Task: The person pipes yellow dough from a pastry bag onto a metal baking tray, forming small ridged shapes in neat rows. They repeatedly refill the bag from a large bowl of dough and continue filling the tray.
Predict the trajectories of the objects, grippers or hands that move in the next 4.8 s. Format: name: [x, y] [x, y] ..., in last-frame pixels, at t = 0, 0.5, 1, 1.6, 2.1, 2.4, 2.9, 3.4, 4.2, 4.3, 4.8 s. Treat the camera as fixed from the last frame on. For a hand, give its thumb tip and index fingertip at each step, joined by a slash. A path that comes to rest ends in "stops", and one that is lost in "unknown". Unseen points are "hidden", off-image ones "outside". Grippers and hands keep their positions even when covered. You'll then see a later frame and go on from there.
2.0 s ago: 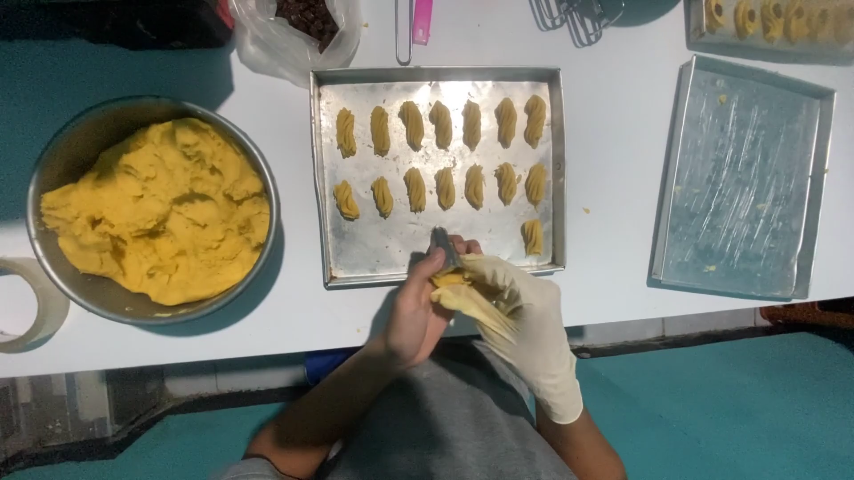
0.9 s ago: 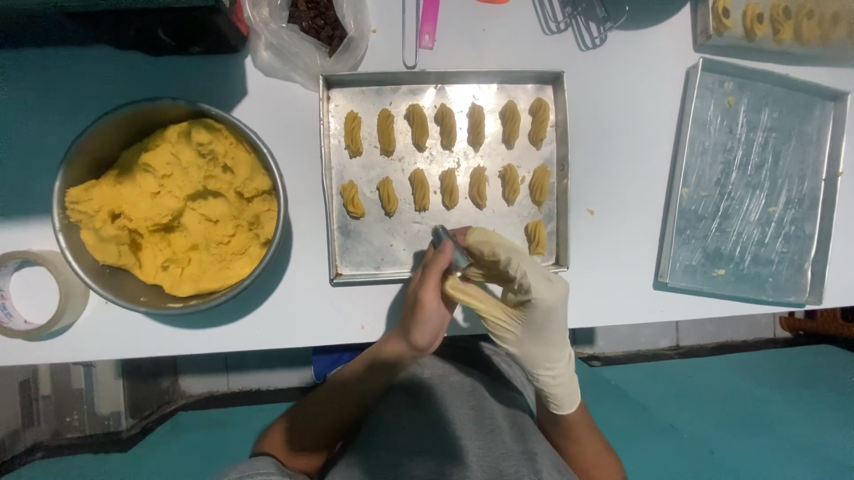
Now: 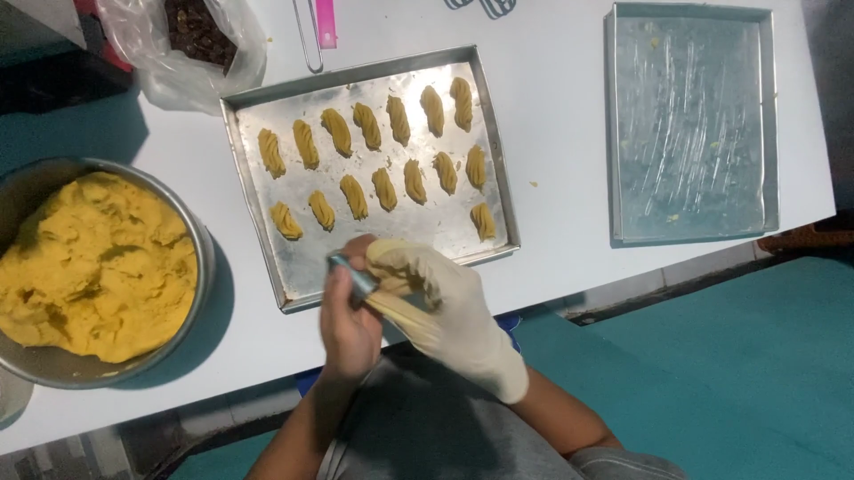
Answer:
metal piping nozzle: [354, 277] [264, 306] [265, 306] [359, 270] [370, 262] [374, 262] [385, 252] [413, 229] [425, 235] [427, 234] [433, 235]
left hand: [343, 274]/[362, 269] [245, 309]/[264, 295] [249, 308]/[265, 299] [328, 246]/[361, 252] [364, 246]/[403, 234] [360, 243]/[393, 234] [358, 257]/[400, 228] [117, 238]/[58, 204] [104, 235]/[72, 236] [74, 240]/[32, 236] [403, 274]/[392, 254]
right hand: [357, 293]/[376, 259] [495, 249]/[498, 240] [504, 248]/[505, 240] [377, 304]/[394, 244] [356, 290]/[373, 239] [377, 294]/[395, 249] [400, 262]/[409, 239] [427, 210]/[419, 203] [443, 212]/[414, 191] [443, 212]/[418, 193] [446, 224]/[431, 215]

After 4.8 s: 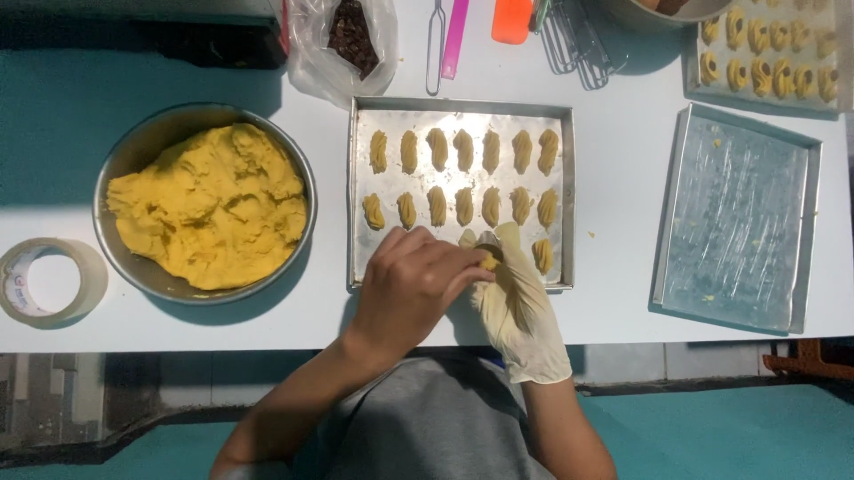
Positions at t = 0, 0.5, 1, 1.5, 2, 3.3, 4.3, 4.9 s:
metal piping nozzle: [488, 259] [485, 263] [484, 263] [484, 263] [490, 265] [540, 252] [492, 256] [480, 277]
left hand: [489, 275]/[483, 256] [488, 270]/[478, 243] [489, 270]/[478, 250] [483, 257]/[476, 246] [491, 280]/[465, 249] [238, 205]/[218, 186] [491, 268]/[480, 253] [476, 279]/[460, 262]
right hand: [505, 251]/[490, 241] [512, 250]/[486, 237] [500, 243]/[478, 228] [505, 243]/[485, 224] [504, 249]/[487, 241] [564, 233]/[549, 202] [502, 244]/[496, 234] [493, 268]/[509, 251]

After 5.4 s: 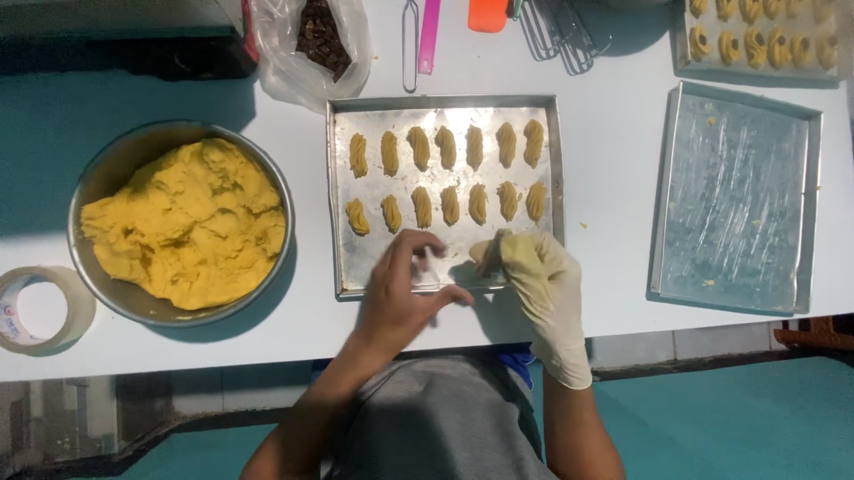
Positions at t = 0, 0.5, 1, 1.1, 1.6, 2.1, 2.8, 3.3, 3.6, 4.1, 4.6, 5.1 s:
metal piping nozzle: [491, 257] [457, 253] [451, 246] [448, 244] [434, 248] [386, 248] [451, 249] [458, 251] [457, 246] [462, 253] [422, 245] [472, 254]
left hand: [477, 301]/[443, 251] [443, 240]/[481, 236] [434, 232]/[463, 234] [434, 233]/[463, 235] [416, 232]/[447, 239] [370, 228]/[397, 234] [421, 241]/[478, 232] [443, 243]/[490, 235] [457, 232]/[481, 225] [461, 236]/[498, 238] [403, 222]/[431, 236] [468, 234]/[493, 253]
right hand: [507, 248]/[509, 256] [462, 288]/[469, 247] [457, 300]/[470, 274] [454, 295]/[469, 269] [458, 300]/[467, 273] [528, 263]/[535, 259] [454, 274]/[473, 235] [458, 284]/[483, 245] [482, 271]/[484, 241] [452, 286]/[473, 263] [474, 297]/[501, 258] [474, 295]/[492, 267]

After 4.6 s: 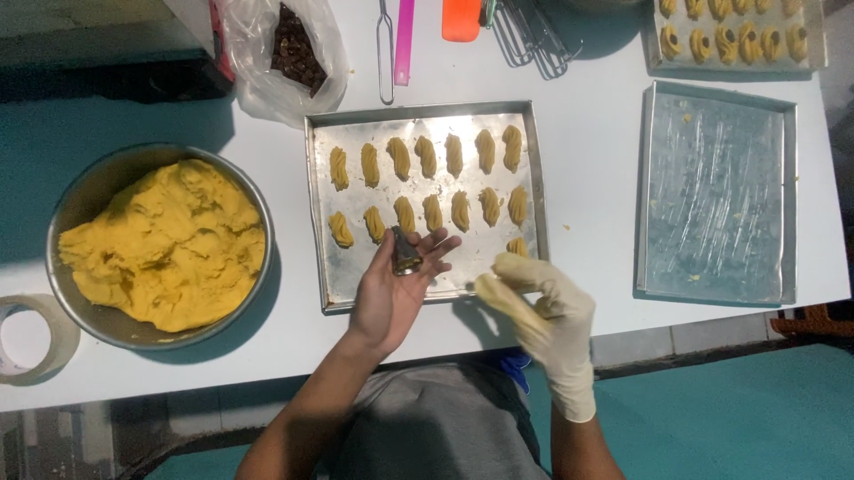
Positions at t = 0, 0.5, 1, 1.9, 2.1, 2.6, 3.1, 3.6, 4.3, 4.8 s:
metal piping nozzle: [404, 252] [453, 258] [485, 269] [497, 268] [490, 262] [509, 272] [507, 267] [500, 262] [506, 270] [509, 271]
left hand: [385, 231]/[413, 243] [448, 239]/[474, 256] [507, 251]/[519, 274] [508, 246]/[536, 268] [491, 238]/[519, 262] [525, 243]/[549, 273] [524, 243]/[543, 268] [503, 239]/[528, 263] [518, 242]/[538, 269] [500, 259]/[519, 279]
right hand: [458, 301]/[482, 261] [457, 299]/[474, 270] [479, 293]/[502, 282] [485, 289]/[514, 277] [481, 278]/[500, 265] [504, 294]/[521, 276] [506, 282]/[520, 274] [494, 284]/[511, 265] [503, 287]/[517, 271] [516, 276]/[524, 272]

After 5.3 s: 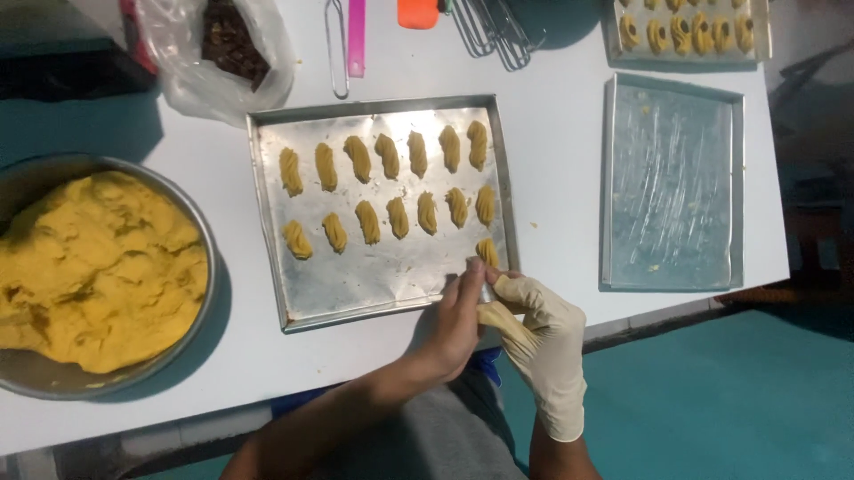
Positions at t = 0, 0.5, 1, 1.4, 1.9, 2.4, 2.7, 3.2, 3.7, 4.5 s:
metal piping nozzle: [480, 280] [478, 280] [477, 277] [477, 279] [477, 280] [474, 279] [477, 285] [413, 290] [477, 279] [482, 275]
left hand: [473, 264]/[499, 286] [472, 262]/[492, 283] [470, 256]/[507, 274] [468, 260]/[494, 279] [472, 261]/[499, 279] [475, 264]/[510, 282] [474, 301]/[487, 277] [420, 289]/[452, 298] [480, 266]/[524, 285] [471, 254]/[510, 260]
right hand: [478, 313]/[493, 280] [481, 300]/[494, 277] [482, 297]/[492, 275] [478, 300]/[491, 273] [481, 300]/[491, 272] [480, 299]/[493, 274] [475, 296]/[490, 278] [451, 323]/[434, 311] [485, 307]/[497, 284] [483, 291]/[493, 268]

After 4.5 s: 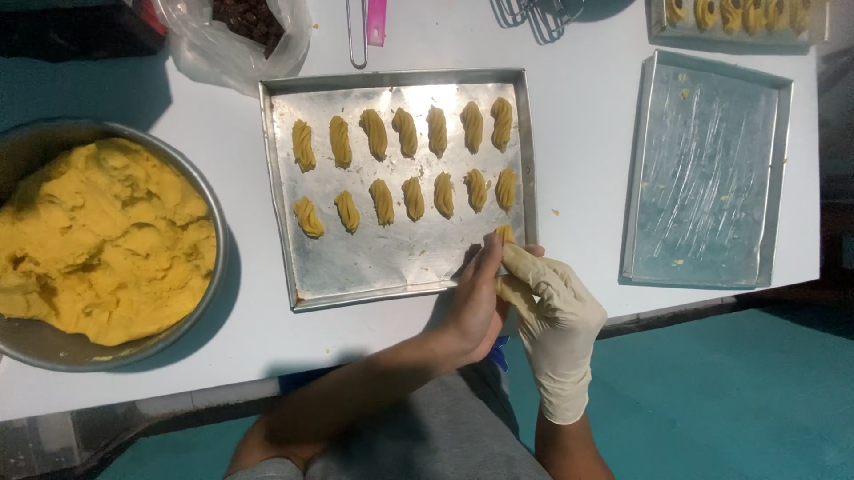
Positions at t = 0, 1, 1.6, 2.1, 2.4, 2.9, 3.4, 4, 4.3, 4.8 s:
metal piping nozzle: [502, 257] [491, 248] [494, 249] [496, 250] [490, 258] [490, 270] [487, 290] [490, 293] stops
left hand: [491, 235]/[531, 243] [500, 239]/[523, 252] [499, 241]/[524, 255] [503, 245]/[530, 254] [499, 245]/[517, 252] [507, 248]/[491, 256] [411, 330]/[402, 310] [406, 309]/[399, 312] [408, 310]/[399, 313] [403, 311]/[395, 318]
right hand: [502, 274]/[515, 251] [498, 261]/[516, 267] [503, 257]/[519, 271] [505, 249]/[521, 272] [501, 249]/[514, 279] [492, 253]/[517, 273] [484, 288]/[507, 287] [493, 282]/[501, 283] [492, 288]/[499, 283] [509, 282]/[516, 282]

